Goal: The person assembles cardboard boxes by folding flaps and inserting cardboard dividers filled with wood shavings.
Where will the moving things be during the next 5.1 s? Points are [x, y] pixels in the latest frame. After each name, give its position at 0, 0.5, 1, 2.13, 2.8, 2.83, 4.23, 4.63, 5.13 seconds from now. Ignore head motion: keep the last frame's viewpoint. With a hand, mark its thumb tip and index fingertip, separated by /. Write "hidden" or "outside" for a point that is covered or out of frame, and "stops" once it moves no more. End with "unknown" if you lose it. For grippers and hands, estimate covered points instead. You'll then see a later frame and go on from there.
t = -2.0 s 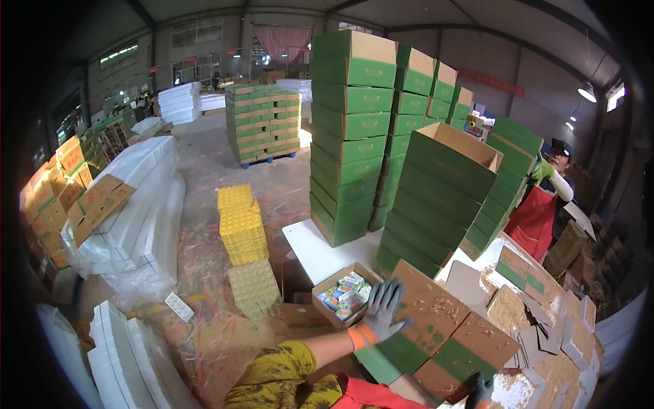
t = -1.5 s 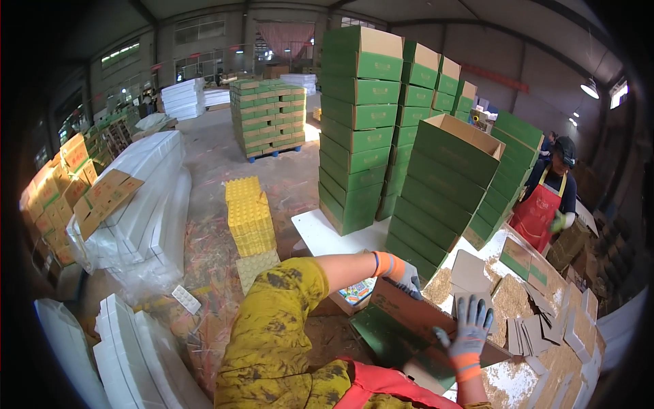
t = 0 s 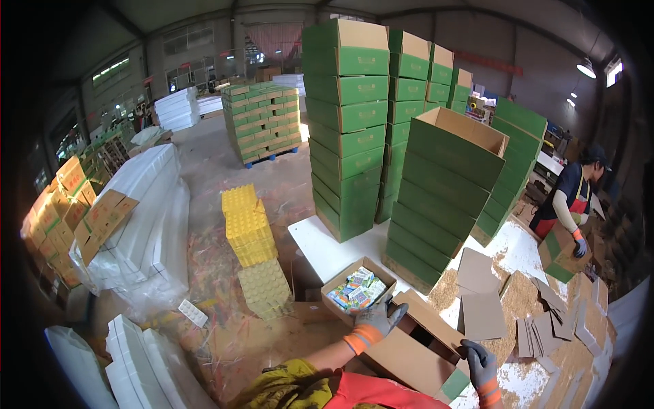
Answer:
green and brown cardboard box: [414, 348] [449, 329] [393, 340] [377, 344] [407, 346] [407, 345] [397, 343] [394, 334] [444, 366]
white foam tray of wood shavings: [521, 299] [521, 299] [521, 299] [507, 358] [494, 343] [495, 343] [515, 336] [457, 366] [439, 364]
left hand: [404, 312]/[387, 292] [426, 308]/[428, 288] [383, 307]/[386, 295] [384, 312]/[384, 300] [406, 315]/[398, 300] [407, 315]/[398, 300] [404, 310]/[399, 296] [424, 310]/[424, 308] [387, 297]/[384, 288]
right hand: [463, 356]/[462, 348] [504, 339]/[489, 333] [432, 394]/[438, 372] [511, 372]/[514, 379] [506, 361]/[501, 367] [507, 361]/[502, 367] [534, 364]/[532, 356] [503, 371]/[516, 358] [474, 372]/[480, 368]

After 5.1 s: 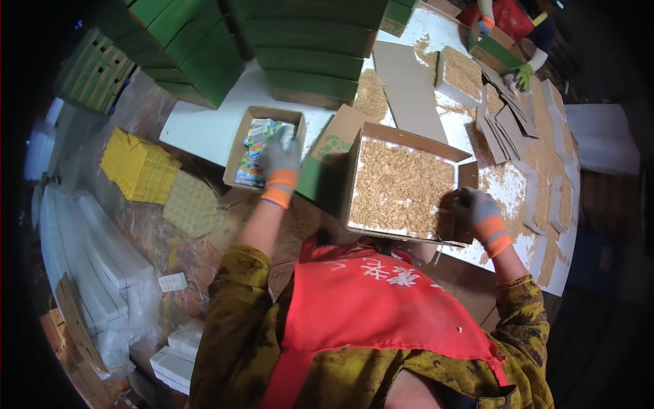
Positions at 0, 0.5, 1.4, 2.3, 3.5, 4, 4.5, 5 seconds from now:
green and brown cardboard box: [407, 189] [389, 200] [380, 193] [384, 191] hidden hidden hidden hidden
white foam tray of wood shavings: [401, 191] [381, 201] [370, 196] hidden hidden hidden hidden hidden
flat cardboard divider sheet: [415, 107] [415, 107] [457, 115] [395, 193] hidden hidden hidden hidden
green and brown cardboard box: [329, 158] [329, 158] [329, 158] [329, 158] [329, 158] [329, 158] [387, 180] [418, 170]
left hand: [297, 143]/[287, 134] [242, 163]/[239, 164] [357, 174]/[348, 142] [368, 198]/[353, 175] outside [332, 131]/[316, 98] [320, 146]/[301, 129] [350, 139]/[356, 130]
right hand: [454, 204]/[457, 195] [434, 133]/[449, 121] [462, 130]/[467, 121] [425, 202]/[431, 184] outside [448, 159]/[463, 160] [452, 195]/[465, 193] [486, 190]/[523, 165]

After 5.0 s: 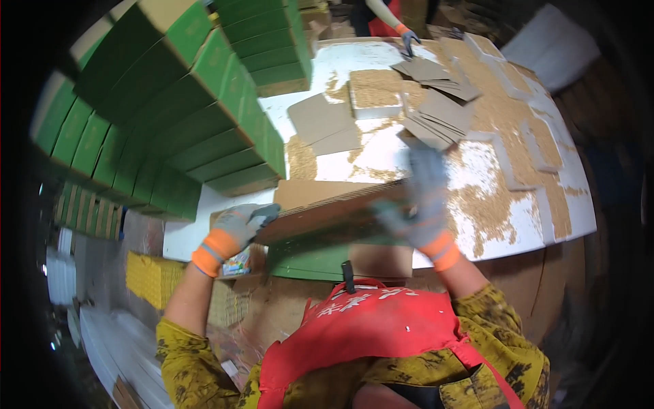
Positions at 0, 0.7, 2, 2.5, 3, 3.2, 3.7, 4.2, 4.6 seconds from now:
green and brown cardboard box: [327, 215] [341, 239] [285, 276] [299, 288] [310, 270] [307, 253] [311, 220] [328, 253] [331, 255]
left hand: [259, 218]/[267, 207] [282, 223]/[273, 216] [240, 228]/[279, 222] [243, 226]/[279, 219] [274, 225]/[295, 219] [255, 229]/[287, 216] [271, 217]/[254, 200] [273, 208]/[262, 196] [297, 202]/[285, 197]
right hand: [385, 203]/[407, 157] [398, 285]/[409, 274] [330, 268]/[333, 263] [313, 276]/[334, 260] [333, 271]/[357, 255] [333, 266]/[337, 257] [328, 214]/[317, 201] [348, 205]/[353, 174] [353, 249]/[352, 219]

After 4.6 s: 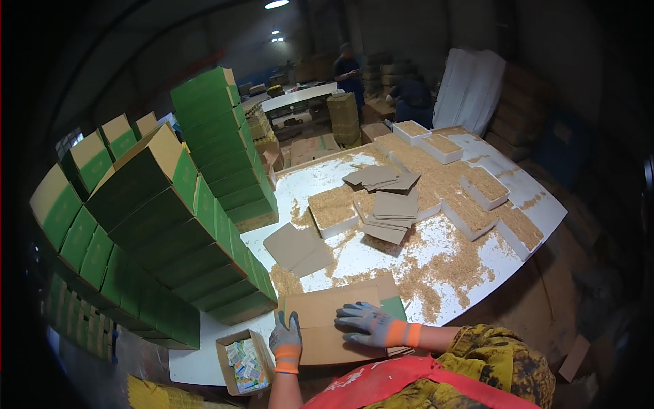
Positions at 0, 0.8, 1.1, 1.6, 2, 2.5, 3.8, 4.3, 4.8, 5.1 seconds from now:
green and brown cardboard box: [332, 325] [326, 300] [328, 326] [332, 332] [317, 343] [308, 338] [373, 353] [357, 328] stops
white foam tray of wood shavings: [519, 231] [519, 231] [519, 231] [519, 231] [524, 224] [520, 232] [344, 325] [354, 333] [358, 324] [358, 324]
left hand: [295, 316]/[283, 314] [260, 314]/[273, 309] [267, 327]/[284, 321] [284, 326]/[280, 310] [279, 340]/[264, 329] [279, 339]/[269, 327] [292, 335]/[300, 321] [257, 351]/[251, 348] [241, 382]/[237, 382] [235, 387]/[232, 390]
right hand: [351, 337]/[343, 316] [377, 298]/[377, 281] [379, 353]/[375, 344] [395, 359]/[379, 343] [516, 256]/[528, 250] [529, 245]/[538, 249] [380, 304]/[375, 274] [395, 311]/[397, 299] [399, 229]/[399, 220] [401, 228]/[405, 204]

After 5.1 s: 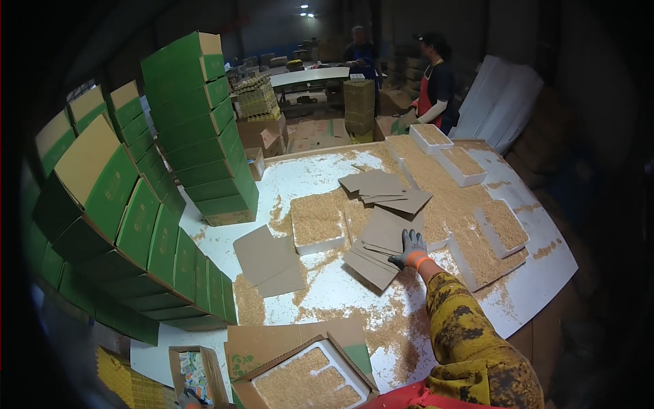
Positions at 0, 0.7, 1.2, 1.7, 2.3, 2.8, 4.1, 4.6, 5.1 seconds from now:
green and brown cardboard box: [305, 378] [305, 378] [305, 378] [303, 386] [302, 374] [306, 368] [203, 133] [61, 143] [64, 151]
flat cardboard divider sheet: [391, 231] [358, 263] [372, 290] [298, 397] [301, 386] [307, 376] hidden hidden hidden
left hand: [187, 391]/[185, 391] [179, 388]/[178, 386] [287, 402]/[282, 383] [267, 401]/[243, 387] [266, 392]/[242, 381] [289, 394]/[269, 380] [42, 250]/[46, 237] [54, 218]/[56, 207] [61, 238]/[61, 228]
right hand: [392, 259]/[405, 230] [409, 281]/[403, 275] [435, 313]/[425, 300] [351, 391]/[353, 374] [336, 376]/[308, 369] [350, 348]/[351, 321] [287, 170]/[264, 156] [95, 102]/[112, 108] [116, 203]/[124, 169]

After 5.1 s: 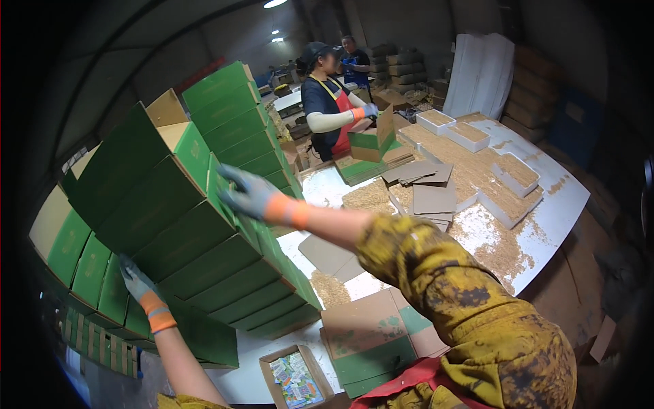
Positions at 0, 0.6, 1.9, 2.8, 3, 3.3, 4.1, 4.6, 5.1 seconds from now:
green and brown cardboard box: [380, 335] [391, 326] [483, 262] [488, 268] [491, 274] [486, 281] [468, 275] [460, 287] [474, 298]
left hand: [133, 255]/[127, 249] [332, 344]/[310, 345] [388, 342]/[381, 335] [374, 319]/[367, 319] [382, 323]/[376, 326] [360, 327]/[352, 328] [363, 327]/[353, 323] [402, 295]/[410, 302] [397, 324]/[368, 337]
right hand: [236, 190]/[234, 163] [436, 314]/[454, 288] [482, 244]/[478, 218] [495, 274]/[493, 267] [511, 271]/[508, 267] [518, 279]/[515, 275] [502, 281]/[500, 276] [461, 297]/[450, 291] [461, 286]/[447, 268]

